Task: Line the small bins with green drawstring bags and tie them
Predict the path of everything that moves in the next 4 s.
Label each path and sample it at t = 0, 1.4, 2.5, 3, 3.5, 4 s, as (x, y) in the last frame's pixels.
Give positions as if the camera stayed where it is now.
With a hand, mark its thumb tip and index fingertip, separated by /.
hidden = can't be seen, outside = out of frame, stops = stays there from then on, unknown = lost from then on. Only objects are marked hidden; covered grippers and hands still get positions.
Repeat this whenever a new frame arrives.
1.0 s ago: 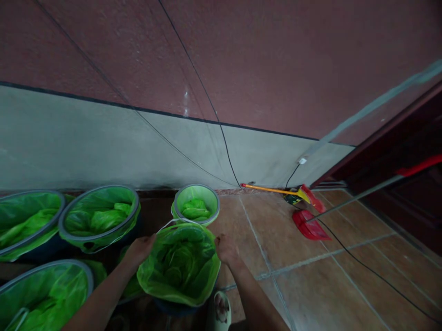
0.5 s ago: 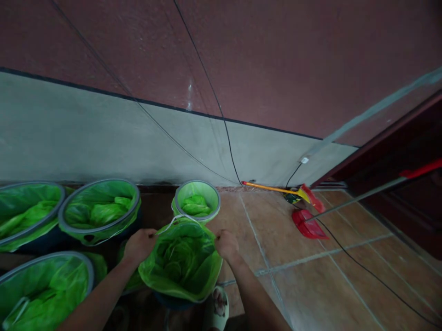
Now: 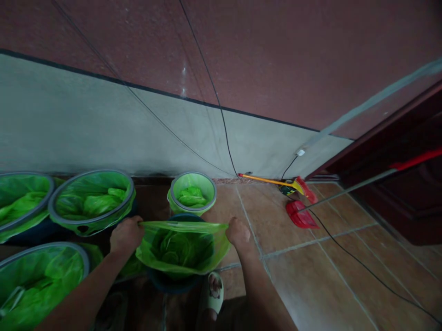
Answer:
green drawstring bag with contents: (181, 246) (183, 250) (181, 260) (174, 252) (181, 252) (179, 254)
left hand: (138, 225)/(141, 224) (157, 231)/(162, 232) (177, 224)/(181, 220) (150, 206)/(154, 210) (159, 209)/(162, 214) (168, 207)/(173, 211)
right hand: (233, 229)/(230, 225) (187, 227)/(185, 224) (172, 217)/(169, 219) (197, 288)/(194, 277) (214, 264)/(210, 265) (201, 231)/(195, 233)

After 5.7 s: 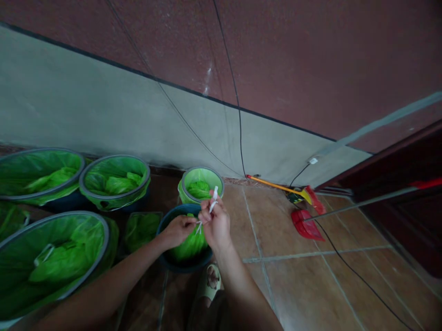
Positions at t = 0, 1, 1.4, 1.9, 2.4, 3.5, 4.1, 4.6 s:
left hand: (197, 226)/(192, 235) (191, 219)/(191, 221) (187, 221)/(193, 221) (189, 218)/(194, 216) (191, 217)/(194, 218) (180, 214)/(181, 218) (197, 216)/(192, 219) (196, 218)/(194, 223)
right hand: (210, 202)/(211, 197) (191, 228)/(189, 231) (198, 222)/(192, 225) (193, 218)/(188, 212) (208, 209)/(204, 212) unknown

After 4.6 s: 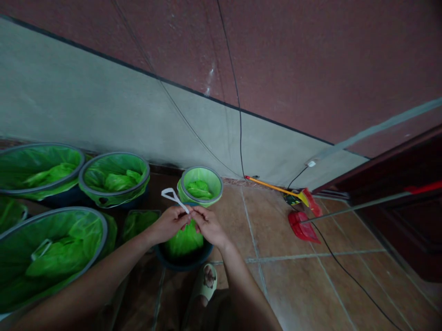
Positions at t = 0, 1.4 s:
right hand: (191, 213)/(186, 214) (190, 216)/(191, 222)

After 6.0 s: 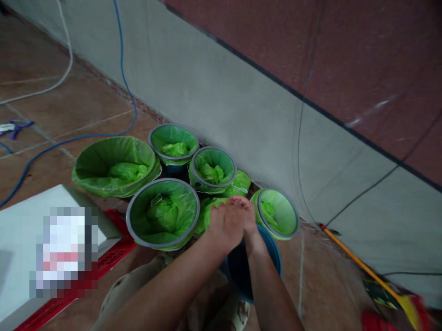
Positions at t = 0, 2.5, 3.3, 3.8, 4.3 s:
empty green drawstring bag: (207, 214) (211, 169) (234, 192) (235, 224) (232, 254)

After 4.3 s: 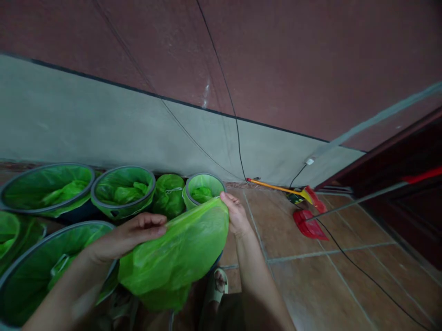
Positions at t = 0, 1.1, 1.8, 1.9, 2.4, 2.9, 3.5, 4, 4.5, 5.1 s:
empty green drawstring bag: (176, 255) (185, 223) (175, 221) (175, 222) (167, 225) (186, 238) (201, 224) (198, 230) (199, 231) (191, 226)
left hand: (168, 231)/(166, 229) (141, 193)/(142, 201) (137, 191)/(138, 192) (131, 190)/(132, 191) (122, 185)/(125, 186) (187, 222)/(185, 196) (152, 220)/(164, 216) (163, 209)/(167, 204) (174, 229)/(183, 221) (145, 209)/(151, 202)
right hand: (219, 195)/(218, 204) (232, 207)/(228, 204) (188, 238)/(191, 207) (193, 237)/(192, 214) unknown

